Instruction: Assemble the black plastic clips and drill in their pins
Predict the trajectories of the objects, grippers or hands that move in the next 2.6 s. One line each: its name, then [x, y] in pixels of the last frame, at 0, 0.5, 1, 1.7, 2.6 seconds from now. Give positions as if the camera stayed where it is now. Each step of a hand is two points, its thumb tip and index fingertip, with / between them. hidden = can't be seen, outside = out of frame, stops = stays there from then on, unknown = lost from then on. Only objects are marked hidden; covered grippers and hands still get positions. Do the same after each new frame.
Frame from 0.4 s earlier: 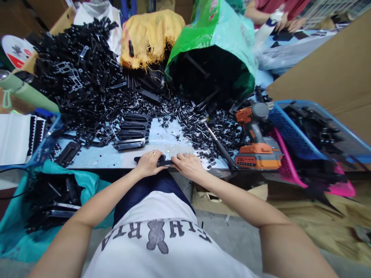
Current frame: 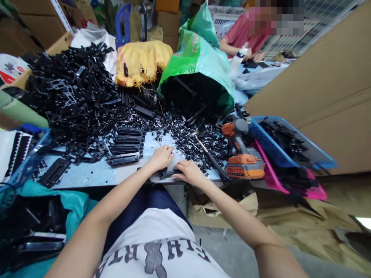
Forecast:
long black plastic clip: [165, 174] [153, 171] [151, 173] [152, 171] [160, 171]
left hand: [173, 157]/[174, 151] [137, 160]/[140, 156] [135, 172]/[137, 168] [137, 173]/[140, 168] [159, 178]/[158, 165]
right hand: [174, 175]/[176, 169] [180, 142]/[178, 142] [169, 162]/[167, 160] [167, 165]/[165, 164] [168, 176]/[171, 166]

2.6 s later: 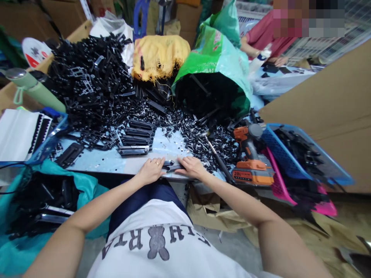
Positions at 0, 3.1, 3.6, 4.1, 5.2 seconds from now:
long black plastic clip: [168, 165] [133, 162] stops
left hand: [167, 171]/[166, 159] [149, 131]/[144, 123] stops
right hand: [175, 171]/[178, 162] [234, 140]/[237, 141] unknown

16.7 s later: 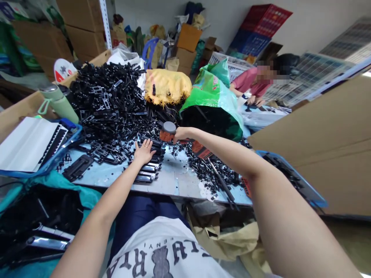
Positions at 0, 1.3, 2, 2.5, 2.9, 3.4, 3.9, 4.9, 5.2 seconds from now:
orange and grey cordless drill: [183, 139] [181, 149] [179, 165] [203, 186] [256, 180] [250, 176] stops
left hand: [155, 150]/[153, 142] [156, 171]/[152, 158] [152, 183]/[151, 168] [153, 182]/[151, 166] [156, 180]/[154, 177] [157, 180]/[157, 179] [136, 176]/[133, 172] [215, 210]/[218, 204] outside
right hand: [174, 145]/[174, 141] [171, 160]/[171, 157] [168, 175]/[169, 171] [193, 192]/[188, 182] [242, 166]/[245, 169] [237, 166]/[242, 165] [188, 157]/[188, 142] [153, 152]/[150, 149] [167, 173]/[165, 172]

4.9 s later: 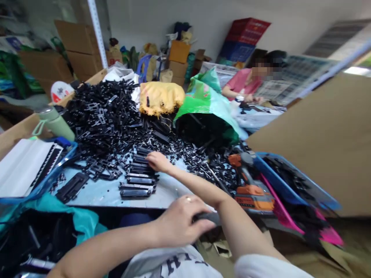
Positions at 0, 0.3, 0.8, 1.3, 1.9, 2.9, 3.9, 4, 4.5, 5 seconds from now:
black slotted clip frame: hidden hidden hidden hidden hidden hidden hidden hidden [103, 176] [128, 172]
teal woven bag: [46, 239] [46, 239] [46, 239] [46, 239] [46, 239] [46, 239] outside outside [59, 230] [59, 230]
left hand: [211, 224]/[214, 217] outside outside unknown
right hand: [149, 162]/[146, 160] [164, 184]/[162, 183] [180, 207]/[179, 208] [170, 184]/[167, 182] [150, 155]/[147, 151] [141, 189]/[141, 168] [84, 264]/[79, 253] [98, 246]/[94, 238] [156, 177]/[153, 175] [157, 141]/[156, 134]

